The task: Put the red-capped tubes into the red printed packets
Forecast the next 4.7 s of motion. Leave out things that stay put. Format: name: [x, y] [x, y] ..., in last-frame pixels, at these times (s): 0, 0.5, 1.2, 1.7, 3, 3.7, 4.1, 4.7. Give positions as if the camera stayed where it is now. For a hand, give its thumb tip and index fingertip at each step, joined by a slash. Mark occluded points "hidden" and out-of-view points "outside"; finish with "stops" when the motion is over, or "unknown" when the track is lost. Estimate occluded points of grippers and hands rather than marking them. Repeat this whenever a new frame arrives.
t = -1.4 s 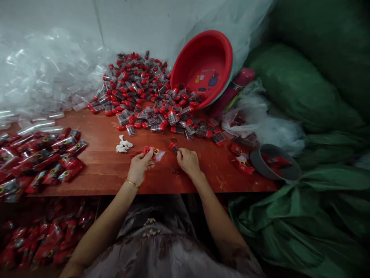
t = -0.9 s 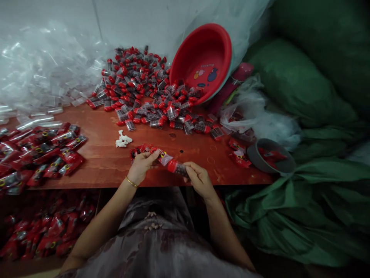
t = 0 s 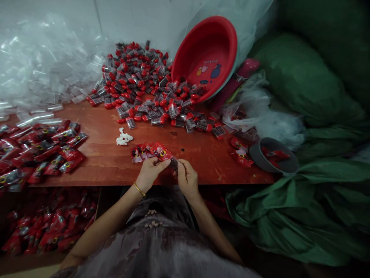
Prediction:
red printed packet: [165, 155] [166, 152] [116, 143] hidden hidden hidden hidden hidden
red-capped tube: [172, 162] [168, 155] [117, 143] hidden hidden hidden hidden hidden
red printed packet: hidden hidden [151, 149] [151, 149] [152, 148] [159, 150] [151, 151] [156, 154]
left hand: [172, 161]/[169, 161] [175, 161]/[173, 161] [123, 144]/[125, 146] [132, 146]/[131, 142] unknown
right hand: [180, 163]/[175, 163] [175, 162]/[170, 162] [166, 128]/[169, 125] [170, 134]/[169, 126] [155, 151]/[153, 146] [160, 153]/[160, 163] [168, 147]/[167, 143] [170, 151]/[172, 145]

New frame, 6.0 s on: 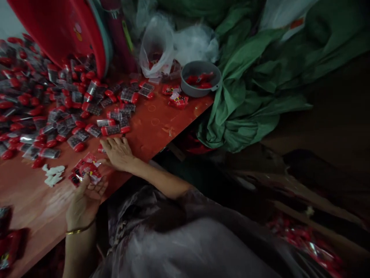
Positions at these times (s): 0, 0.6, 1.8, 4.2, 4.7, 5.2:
red printed packet: [92, 168] [92, 162] [92, 166] hidden [83, 171] [70, 186]
red-capped tube: hidden hidden [110, 151] hidden [99, 174] [80, 193]
left hand: [88, 175]/[91, 174] [82, 170]/[90, 165] [86, 170]/[87, 165] unknown
right hand: [99, 157]/[102, 142] [105, 154]/[106, 152] [106, 153]/[104, 150] [121, 159]/[123, 157] [109, 175]/[111, 174] [100, 185]/[107, 178]

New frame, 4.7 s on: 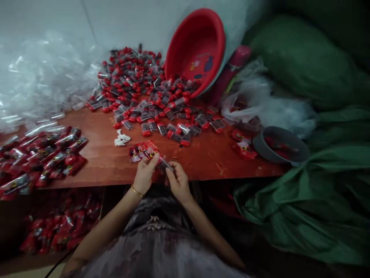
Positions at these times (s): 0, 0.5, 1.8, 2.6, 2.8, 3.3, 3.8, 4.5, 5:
red printed packet: [154, 152] [147, 157] [132, 161] [84, 151] stops
red-capped tube: [164, 162] [153, 166] [135, 164] [84, 151] stops
red printed packet: hidden hidden [141, 152] [144, 151] [145, 151] [150, 152] [147, 148] [146, 148] [143, 150]
red-capped tube: hidden hidden hidden hidden hidden hidden [165, 143] [168, 151] [170, 157]
left hand: [160, 155]/[160, 159] [145, 159]/[156, 166] [128, 159]/[134, 164] [146, 152]/[147, 156] [145, 148]/[148, 152] [150, 150]/[151, 157] [145, 144]/[138, 133] [148, 145]/[147, 150] [145, 146]/[146, 150]
right hand: [168, 169]/[166, 168] [159, 171]/[160, 168] [139, 168]/[138, 163] [152, 157]/[148, 152] [151, 157]/[154, 146] [156, 151]/[158, 162] [167, 143]/[164, 151] [169, 143]/[172, 135] [170, 159]/[167, 155]

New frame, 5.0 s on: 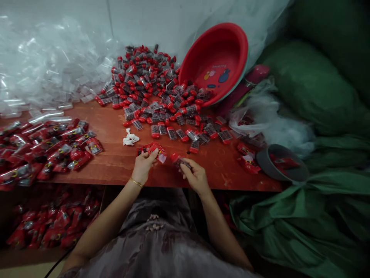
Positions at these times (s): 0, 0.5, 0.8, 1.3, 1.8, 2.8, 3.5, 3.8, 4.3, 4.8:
red printed packet: [158, 153] [165, 161] [167, 162] [162, 157] [162, 155] hidden hidden hidden hidden hidden
red-capped tube: [181, 162] [177, 173] [174, 171] [170, 166] [169, 163] hidden hidden hidden hidden hidden
red printed packet: hidden hidden hidden hidden [151, 152] [158, 149] [163, 149] [162, 155] [161, 157] [159, 157]
red-capped tube: hidden hidden hidden hidden [194, 145] [180, 150] [182, 153] [182, 153] [181, 154] [177, 169]
left hand: [160, 149]/[158, 152] [165, 156]/[164, 154] [170, 159]/[167, 157] [171, 162]/[168, 163] [173, 161]/[168, 164] [161, 151]/[159, 144] unknown
right hand: [182, 165]/[178, 160] [177, 174]/[174, 174] [177, 172]/[172, 171] [174, 167]/[170, 168] [169, 169]/[170, 167] [171, 159]/[175, 151] [169, 150]/[165, 155] [168, 158]/[165, 166] [190, 157]/[177, 146] [181, 169]/[177, 168]

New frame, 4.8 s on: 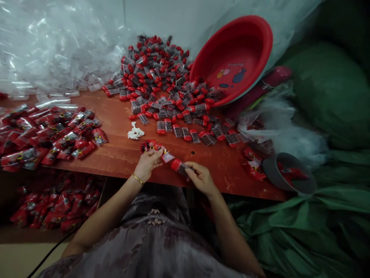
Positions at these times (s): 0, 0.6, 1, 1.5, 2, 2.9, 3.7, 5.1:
red printed packet: [164, 154] [167, 159] [162, 155] [166, 160] [167, 159] [166, 152] [166, 151] [180, 161]
red-capped tube: [181, 168] [176, 167] [182, 165] [174, 166] [173, 163] [175, 162] [172, 160] [181, 161]
left hand: [164, 149]/[162, 153] [166, 153]/[165, 154] [164, 149]/[162, 151] [167, 152]/[164, 155] [171, 157]/[170, 157] [170, 156]/[172, 159] [173, 155]/[173, 160] [177, 168]/[180, 160]
right hand: [185, 168]/[181, 166] [180, 166]/[175, 168] [186, 172]/[182, 162] [179, 173]/[174, 166] [175, 170]/[171, 161] [174, 165]/[174, 163] [172, 164]/[172, 163] [180, 163]/[178, 159]

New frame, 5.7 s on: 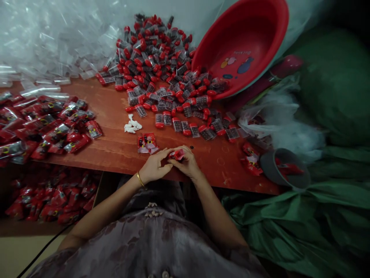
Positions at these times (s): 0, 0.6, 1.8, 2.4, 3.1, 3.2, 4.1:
left hand: [171, 164]/[176, 150] [172, 160]/[173, 153] [175, 161]/[175, 154] [177, 158]/[177, 152] [176, 158]/[177, 151] [175, 158]/[176, 151] [167, 159]/[172, 148]
right hand: [168, 160]/[169, 156] [174, 159]/[173, 158] [182, 159]/[179, 161] [181, 158]/[179, 160] [179, 158]/[177, 157] [178, 158]/[177, 153] [167, 156]/[171, 156]

